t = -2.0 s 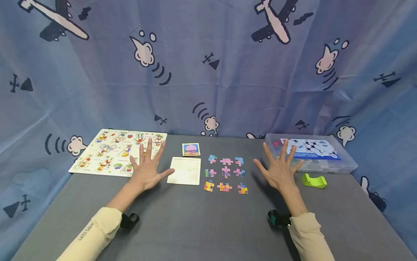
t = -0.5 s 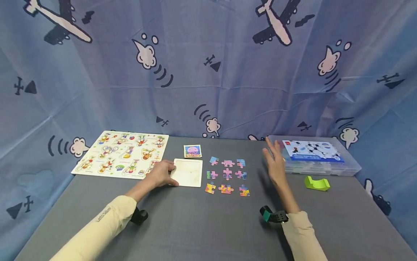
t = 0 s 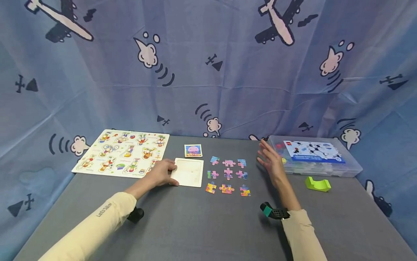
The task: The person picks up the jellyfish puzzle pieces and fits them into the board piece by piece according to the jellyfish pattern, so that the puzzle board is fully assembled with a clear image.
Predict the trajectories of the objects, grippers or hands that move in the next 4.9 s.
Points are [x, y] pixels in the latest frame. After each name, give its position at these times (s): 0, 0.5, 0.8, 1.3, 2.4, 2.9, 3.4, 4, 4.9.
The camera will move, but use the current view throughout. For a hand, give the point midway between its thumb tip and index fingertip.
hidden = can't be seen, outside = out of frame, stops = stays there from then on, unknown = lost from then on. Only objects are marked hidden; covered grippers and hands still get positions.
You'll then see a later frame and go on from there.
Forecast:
right hand: [269, 144] [262, 148] [255, 150] [240, 153] [224, 157] stops

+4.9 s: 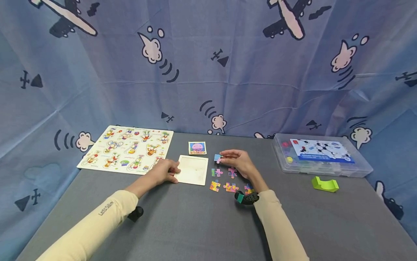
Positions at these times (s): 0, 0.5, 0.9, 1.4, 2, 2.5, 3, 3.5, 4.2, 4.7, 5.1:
blue corner puzzle piece with pink patch: [218, 158] [211, 160] [205, 160] [195, 160] [187, 162] stops
right hand: [228, 157] [222, 158] [216, 159] [206, 158] [197, 160] [194, 160] [195, 161] [195, 159] [197, 159] [207, 155] [219, 154]

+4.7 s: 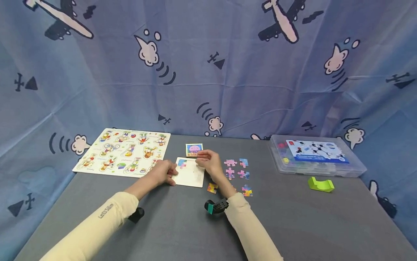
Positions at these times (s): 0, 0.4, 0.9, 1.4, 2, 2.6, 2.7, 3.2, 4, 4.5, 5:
right hand: [204, 157] [216, 156] [230, 154] [241, 156] [241, 160] [239, 160] [239, 160] [238, 159] stops

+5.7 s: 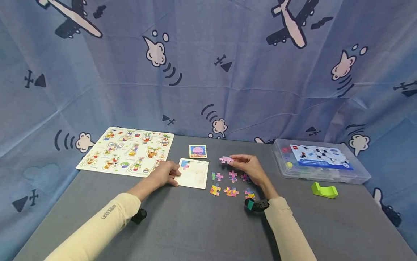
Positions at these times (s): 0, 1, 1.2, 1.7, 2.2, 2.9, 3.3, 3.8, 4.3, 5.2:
pink edge puzzle piece: [226, 159] [217, 161] [214, 161] [205, 161] [200, 162] [195, 163] [193, 164] stops
right hand: [237, 161] [228, 161] [225, 162] [216, 162] [211, 162] [205, 163] stops

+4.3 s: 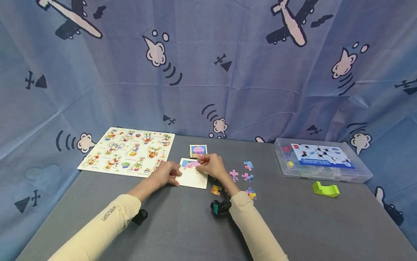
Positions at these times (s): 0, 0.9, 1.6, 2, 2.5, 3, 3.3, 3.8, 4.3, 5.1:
right hand: [204, 164] [203, 162] [217, 156] [227, 156] [239, 155] [254, 155] [259, 158] [258, 163] stops

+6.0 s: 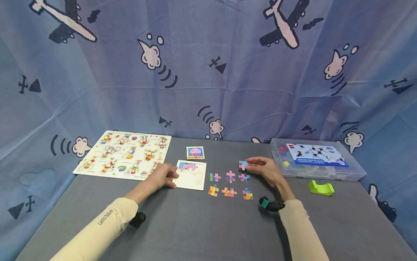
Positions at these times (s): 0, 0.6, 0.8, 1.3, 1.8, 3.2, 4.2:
blue corner puzzle piece with pink tab: [243, 165] [236, 166] [233, 166] [226, 166] [217, 165] [200, 166] [199, 167]
right hand: [254, 164] [248, 165] [244, 165] [237, 165] [228, 164] [209, 165] [208, 165]

